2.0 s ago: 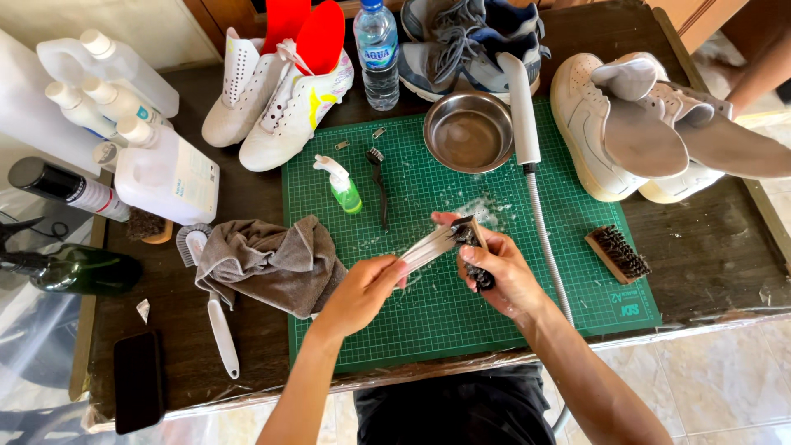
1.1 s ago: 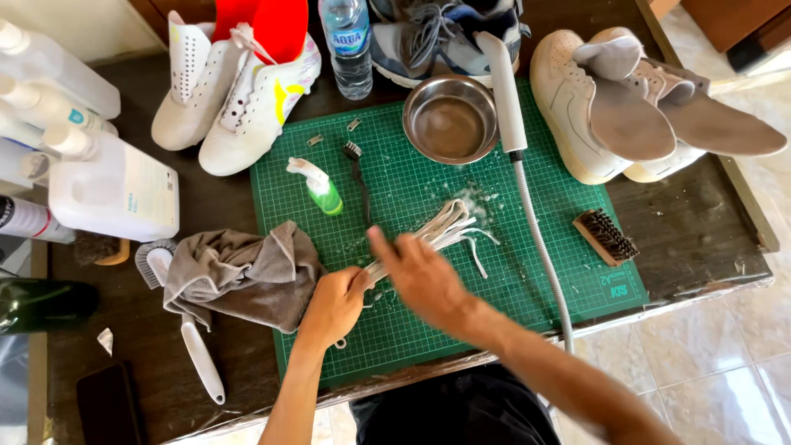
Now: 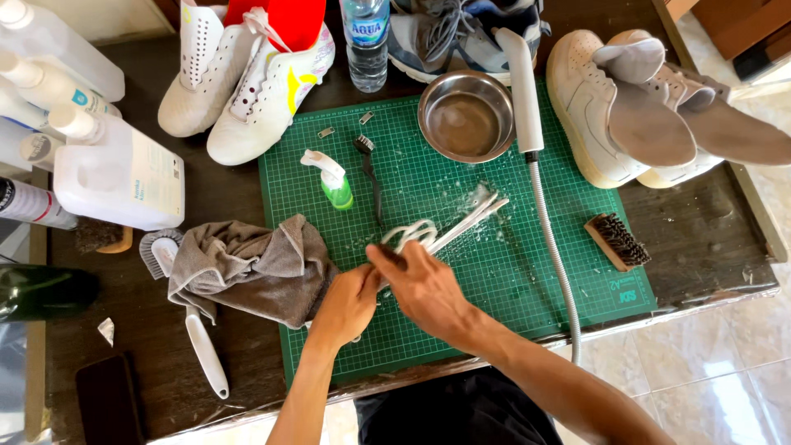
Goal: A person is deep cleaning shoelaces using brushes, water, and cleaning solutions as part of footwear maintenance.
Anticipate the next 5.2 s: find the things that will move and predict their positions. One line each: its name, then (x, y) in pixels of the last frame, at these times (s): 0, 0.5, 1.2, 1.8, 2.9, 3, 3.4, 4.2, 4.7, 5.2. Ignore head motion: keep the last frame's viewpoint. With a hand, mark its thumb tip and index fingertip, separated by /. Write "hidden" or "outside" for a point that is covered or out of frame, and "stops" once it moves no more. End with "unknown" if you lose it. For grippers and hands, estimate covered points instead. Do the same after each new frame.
bundle of white shoelaces: (430, 240) (403, 267) (440, 247) (405, 270) (423, 252) (449, 226) (442, 235) (447, 244) (444, 249) (412, 264)
wooden brush with black bristles: (391, 258) (423, 242) (394, 262) (423, 240) (486, 198) (412, 243) (422, 250) (402, 259) (403, 261) (447, 221)
right hand: (399, 251)/(388, 235) (424, 235)/(412, 223) (396, 258)/(384, 244) (423, 241)/(410, 230) (464, 214)/(446, 198) (427, 242)/(408, 229) (438, 245)/(417, 235) (415, 252)/(397, 243) (416, 254)/(397, 247) (437, 232)/(422, 221)

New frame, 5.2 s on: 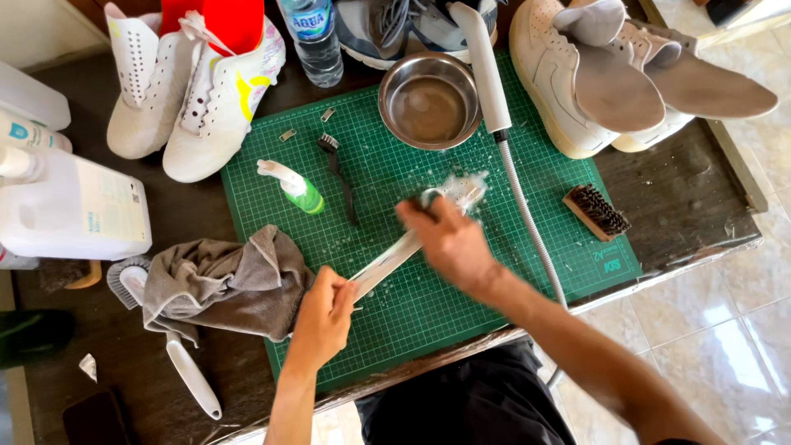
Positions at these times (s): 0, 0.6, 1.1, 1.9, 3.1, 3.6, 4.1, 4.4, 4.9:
bundle of white shoelaces: (393, 257) (359, 262) (391, 270) (375, 242) (402, 228) (407, 239) (399, 244) (420, 229) (409, 226)
wooden brush with black bristles: (420, 210) (458, 193) (483, 197) (404, 219) (366, 248) (356, 270) (465, 179) (359, 268) (369, 257)
left hand: (351, 284)/(345, 299) (333, 296)/(329, 295) (354, 299)/(351, 290) (352, 275)/(359, 297) (345, 281)/(354, 306) (347, 283)/(353, 313) (343, 287)/(349, 318) (345, 284)/(358, 309) (341, 289)/(353, 310)
right hand: (413, 221)/(396, 212) (444, 219)/(419, 188) (432, 257)/(423, 260) (404, 237)/(396, 211) (380, 253)/(356, 243) (376, 271)/(356, 257) (463, 193)/(455, 170) (377, 269)/(358, 252) (381, 262)/(362, 249)

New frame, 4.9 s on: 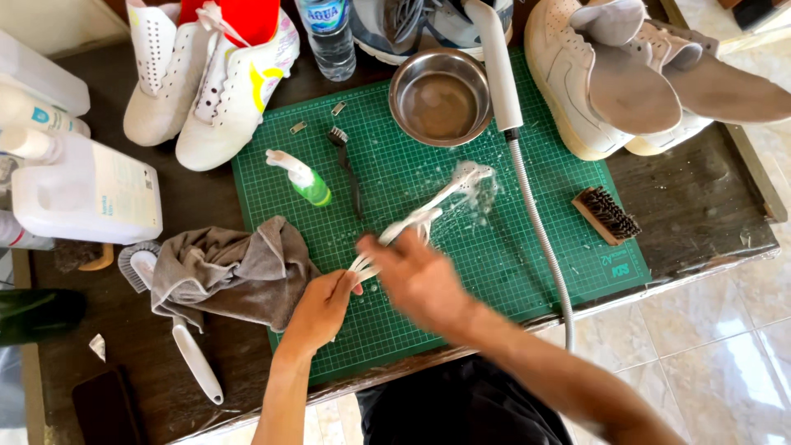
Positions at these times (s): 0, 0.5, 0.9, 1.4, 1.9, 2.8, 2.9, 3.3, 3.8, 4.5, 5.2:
bundle of white shoelaces: (418, 220) (390, 248) (373, 258) (343, 271) (390, 242) (434, 225) (435, 225) (426, 231) (413, 237) (424, 220) (410, 241)
wooden brush with black bristles: (377, 247) (419, 205) (427, 207) (458, 182) (490, 191) (459, 183) (456, 179) (462, 176) (436, 216) (401, 238) (405, 223)
left hand: (348, 279)/(359, 301) (344, 281)/(352, 310) (315, 299)/(324, 326) (287, 301)/(295, 333) (366, 252)/(385, 267) (439, 273)/(404, 223) (429, 268)/(404, 228) (400, 259)/(389, 259) (387, 262)/(384, 275) stops
right hand: (389, 253)/(371, 239) (426, 213)/(405, 201) (420, 218)/(408, 207) (463, 194)/(456, 172) (406, 246)/(393, 248) (478, 200)/(458, 181) (481, 194)/(462, 173) (460, 200)/(459, 171) (432, 231)/(404, 208) (423, 226)/(393, 207) (423, 230)/(387, 208)

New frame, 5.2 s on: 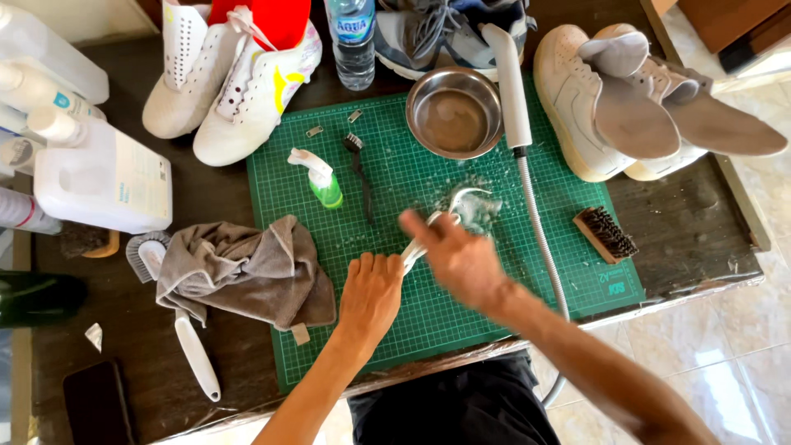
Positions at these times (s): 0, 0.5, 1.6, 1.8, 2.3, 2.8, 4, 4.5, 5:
bundle of white shoelaces: (418, 247) (427, 243) (419, 264) (415, 252) (413, 256) (422, 249) (423, 247) (440, 230) (425, 251)
wooden brush with black bristles: (420, 227) (461, 199) (426, 234) (431, 228) (424, 234) (452, 216) (455, 210) (405, 261) (465, 205)
left hand: (398, 269)/(393, 279) (396, 269)/(391, 279) (407, 289)/(407, 288) (395, 276)/(398, 274) (391, 275)/(394, 274) (391, 279)/(392, 277) (388, 282)/(390, 284) stops
right hand: (434, 236)/(401, 213) (457, 208)/(434, 192) (435, 238)/(403, 224) (435, 239)/(405, 224) (442, 228)/(412, 216) (448, 230)/(420, 215) (446, 227)/(418, 210) (415, 250)/(406, 240) (454, 220)/(434, 202)

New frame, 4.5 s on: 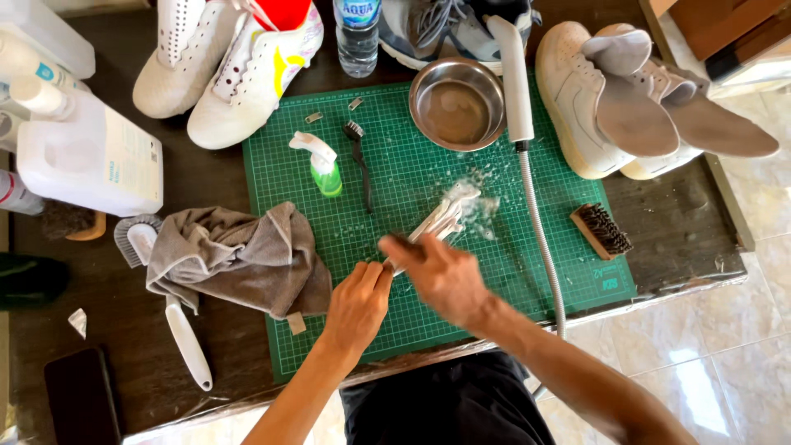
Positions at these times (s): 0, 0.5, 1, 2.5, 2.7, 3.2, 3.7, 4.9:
bundle of white shoelaces: (438, 220) (422, 241) (420, 238) (451, 105) (433, 123) (391, 195) hidden hidden
wooden brush with black bristles: (403, 251) (464, 196) (472, 203) (487, 230) stops
stainless steel bowl: (457, 105) (457, 105) (457, 105) (446, 108) (434, 128) (410, 195) stops
left hand: (387, 272)/(386, 273) (383, 276)/(385, 276) (387, 270)/(378, 253) (429, 128)/(409, 116) (419, 151)/(407, 136) (386, 227)/(364, 213) (411, 174)/(402, 160) (413, 157)/(411, 147)
right hand: (413, 239)/(404, 230) (454, 210)/(434, 191) (478, 205)/(474, 192) (449, 89)/(455, 85) (436, 117)/(424, 106) (402, 192)/(400, 186) (403, 193)/(404, 189) (410, 195)/(391, 165)

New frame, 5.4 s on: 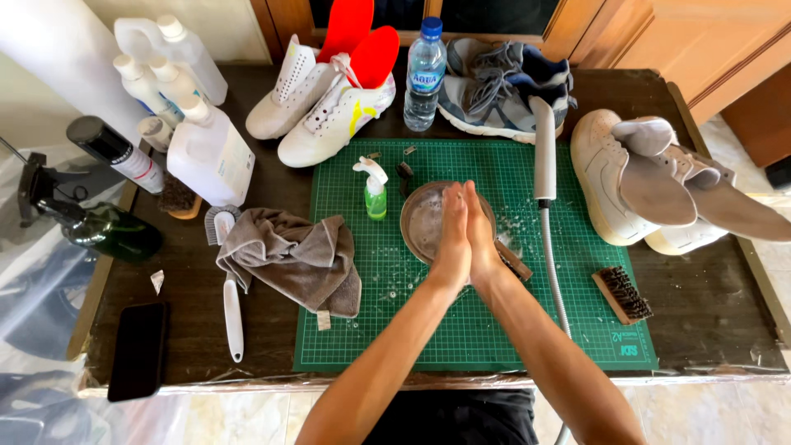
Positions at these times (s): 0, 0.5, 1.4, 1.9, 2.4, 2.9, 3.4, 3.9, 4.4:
bundle of white shoelaces: hidden (467, 277) (419, 212) (442, 230) (438, 230) (440, 235) (445, 233) stops
left hand: (470, 195)/(458, 179) (482, 203)/(468, 177) (426, 206)/(430, 202) (424, 202)/(435, 190) (420, 198)/(431, 184) (425, 190)/(438, 179) (426, 177)/(441, 174) stops
right hand: (490, 210)/(459, 187) (472, 225)/(465, 192) (433, 242)/(430, 227) (447, 237)/(434, 216) (445, 232)/(440, 222) (443, 237)/(435, 230) (454, 244)/(449, 227) (454, 228)/(447, 215) (447, 241)/(425, 220)

